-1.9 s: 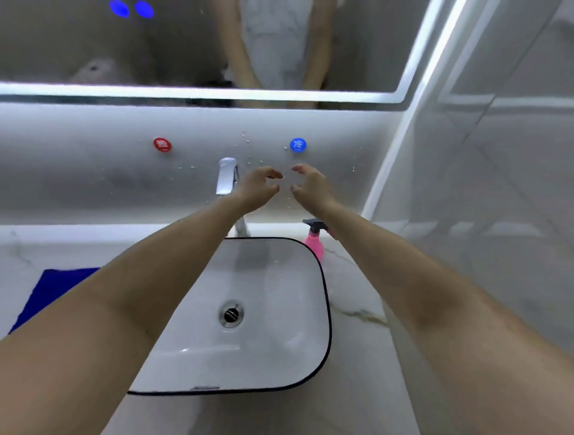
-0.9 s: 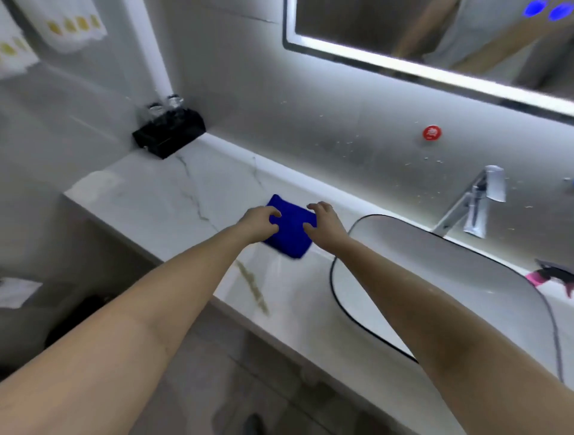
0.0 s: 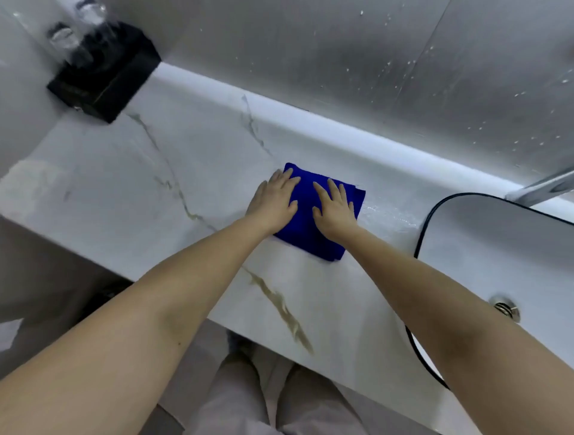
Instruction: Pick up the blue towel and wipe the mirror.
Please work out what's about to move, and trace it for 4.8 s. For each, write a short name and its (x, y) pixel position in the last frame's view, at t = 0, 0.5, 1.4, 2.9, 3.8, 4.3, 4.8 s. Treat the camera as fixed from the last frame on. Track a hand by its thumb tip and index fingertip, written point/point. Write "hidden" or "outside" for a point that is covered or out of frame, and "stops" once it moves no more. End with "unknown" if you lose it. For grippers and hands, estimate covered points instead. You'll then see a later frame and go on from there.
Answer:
left hand: (295, 196)/(295, 171) (306, 201)/(308, 174) (302, 182)/(297, 180) unknown
right hand: (315, 206)/(317, 182) (315, 197)/(327, 179) (319, 203)/(331, 178) unknown

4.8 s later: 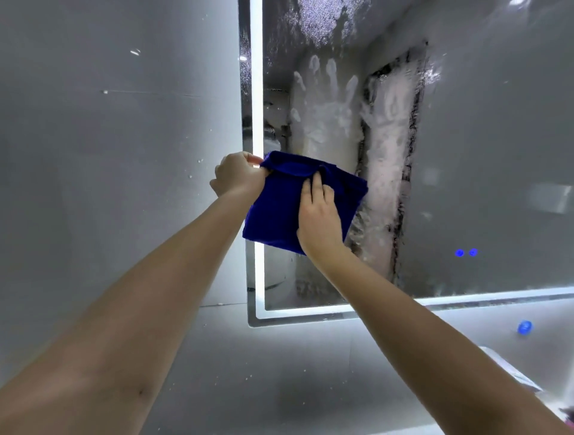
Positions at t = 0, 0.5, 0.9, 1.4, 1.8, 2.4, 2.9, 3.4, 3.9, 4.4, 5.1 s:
blue towel: (303, 203) (304, 206) (306, 205) (296, 265) (295, 309) (300, 191) (306, 45) outside outside outside outside
left hand: (267, 162)/(262, 161) (268, 164)/(263, 164) (260, 169)/(256, 170) (229, 246)/(218, 226) (236, 314)/(228, 289) (251, 187)/(223, 157) (248, 16)/outside outside outside outside outside
right hand: (306, 214)/(310, 182) (272, 196)/(290, 173) (264, 198)/(284, 171) (259, 282)/(262, 251) (264, 329)/(265, 301) (265, 193)/(270, 160) (260, 23)/outside outside outside outside outside

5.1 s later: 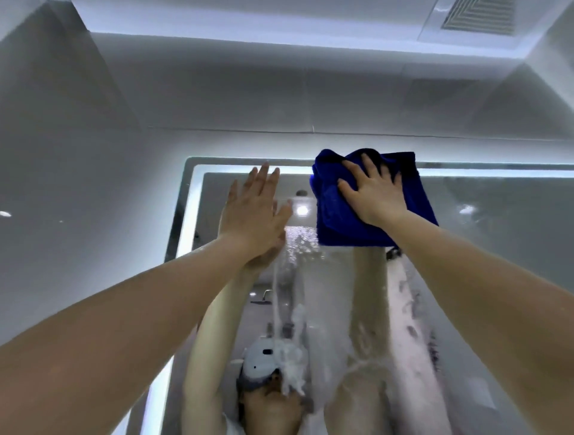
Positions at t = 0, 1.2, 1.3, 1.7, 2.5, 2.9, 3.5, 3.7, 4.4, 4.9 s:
blue towel: (371, 198) (423, 210) (424, 209) (486, 203) (564, 208) (565, 211) outside outside outside outside
left hand: (288, 197)/(276, 164) (349, 217)/(328, 186) (348, 214)/(325, 187) (415, 200)/(395, 172) (532, 227)/(496, 196) (539, 226)/(497, 194) (568, 210)/(534, 187) outside outside outside
right hand: (340, 178)/(345, 159) (395, 188)/(397, 168) (392, 189)/(395, 169) (457, 186)/(453, 166) (538, 191)/(531, 171) (545, 194)/(537, 176) outside outside outside outside

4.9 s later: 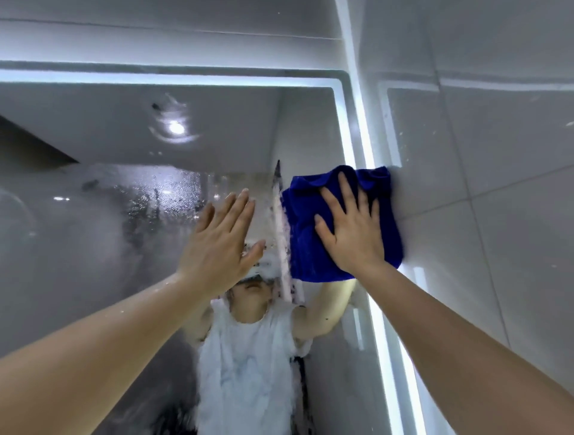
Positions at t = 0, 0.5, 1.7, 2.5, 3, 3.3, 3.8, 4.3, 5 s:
blue towel: (343, 224) (342, 224) outside outside outside outside outside outside outside
left hand: (265, 238)/(252, 196) (178, 237)/(172, 189) outside outside outside outside outside outside outside
right hand: (318, 216)/(322, 187) (312, 213)/(326, 189) outside outside outside outside outside outside outside

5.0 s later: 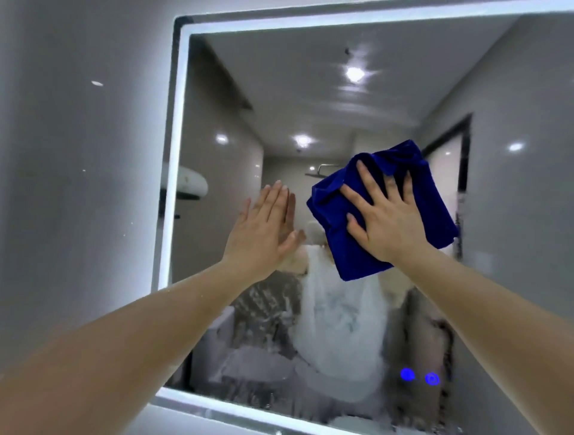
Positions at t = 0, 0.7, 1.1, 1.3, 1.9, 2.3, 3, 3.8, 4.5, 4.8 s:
blue towel: (382, 210) (482, 221) outside outside outside outside outside outside (398, 285) (324, 277)
left hand: (300, 227)/(283, 183) (401, 238)/(400, 197) (467, 242)/(458, 195) (532, 248)/(523, 198) outside outside outside (494, 296)/(472, 245) (328, 283)/(313, 235) (266, 277)/(251, 233)
right hand: (347, 211)/(345, 183) (445, 221)/(439, 189) (550, 229)/(536, 196) outside outside outside outside outside (360, 268)/(376, 240) (290, 263)/(307, 237)

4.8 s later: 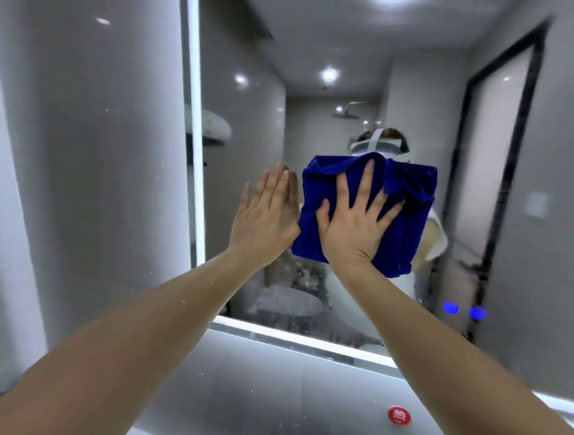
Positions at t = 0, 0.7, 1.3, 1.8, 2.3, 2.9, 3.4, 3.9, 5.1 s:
blue towel: (364, 213) (328, 209) (233, 191) (246, 250) (269, 258) (396, 289) (455, 303) outside outside
left hand: (302, 213)/(285, 167) (230, 216)/(209, 176) (180, 198)/(169, 158) (188, 253)/(189, 205) (215, 269)/(214, 219) (297, 305)/(290, 252) (359, 300)/(354, 254) (501, 321)/(494, 267) outside
right hand: (327, 199)/(345, 171) (290, 192)/(311, 166) (206, 187)/(214, 158) (223, 260)/(218, 235) (248, 271)/(233, 244) (370, 305)/(348, 278) (426, 321)/(400, 291) outside/(556, 313) outside

